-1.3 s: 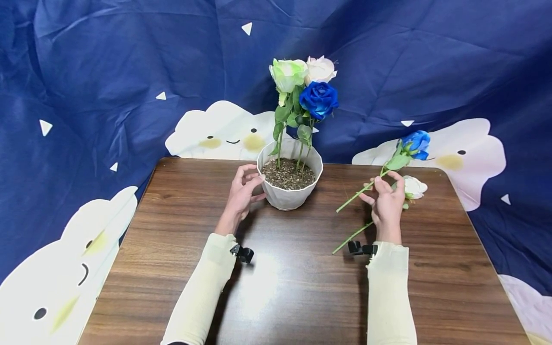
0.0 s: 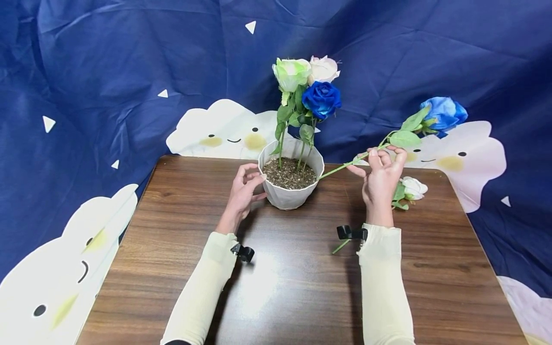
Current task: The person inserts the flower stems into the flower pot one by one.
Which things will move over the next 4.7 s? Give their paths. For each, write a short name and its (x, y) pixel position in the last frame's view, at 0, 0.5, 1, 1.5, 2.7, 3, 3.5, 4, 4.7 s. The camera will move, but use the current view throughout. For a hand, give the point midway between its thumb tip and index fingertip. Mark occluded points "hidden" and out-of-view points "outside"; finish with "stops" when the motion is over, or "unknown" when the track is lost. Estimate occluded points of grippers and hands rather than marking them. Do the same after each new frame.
light blue rose: (400, 136) (384, 128) (351, 130) (323, 136) (292, 139) stops
right hand: (386, 148) (364, 143) (337, 146) (316, 151) (301, 154) (300, 158) (298, 158) (340, 162) (378, 186)

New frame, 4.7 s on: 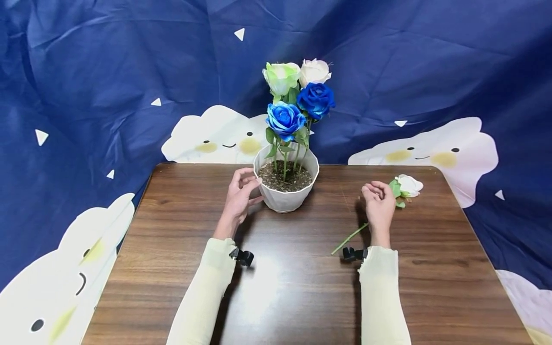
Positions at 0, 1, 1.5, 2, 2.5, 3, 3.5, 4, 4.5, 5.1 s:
white rose: (393, 200) (383, 205) (386, 206) (391, 193) (392, 186) (396, 174) (402, 160) (408, 136) (375, 116) (318, 121)
right hand: (373, 185) (383, 213) (385, 211) (388, 198) (391, 189) (393, 177) (398, 163) (396, 145) (362, 134) (317, 142)

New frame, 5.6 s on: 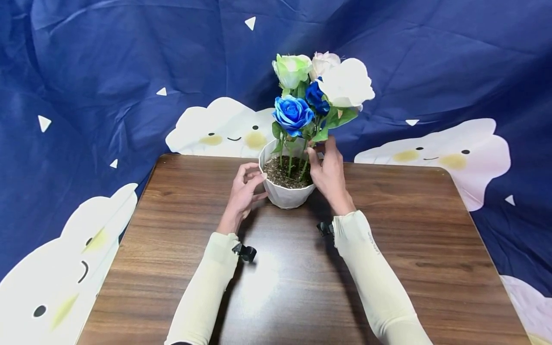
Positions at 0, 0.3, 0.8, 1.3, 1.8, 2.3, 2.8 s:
white rose: (326, 120) (314, 118) (312, 122) (309, 126) stops
right hand: (317, 145) (309, 150) (307, 153) stops

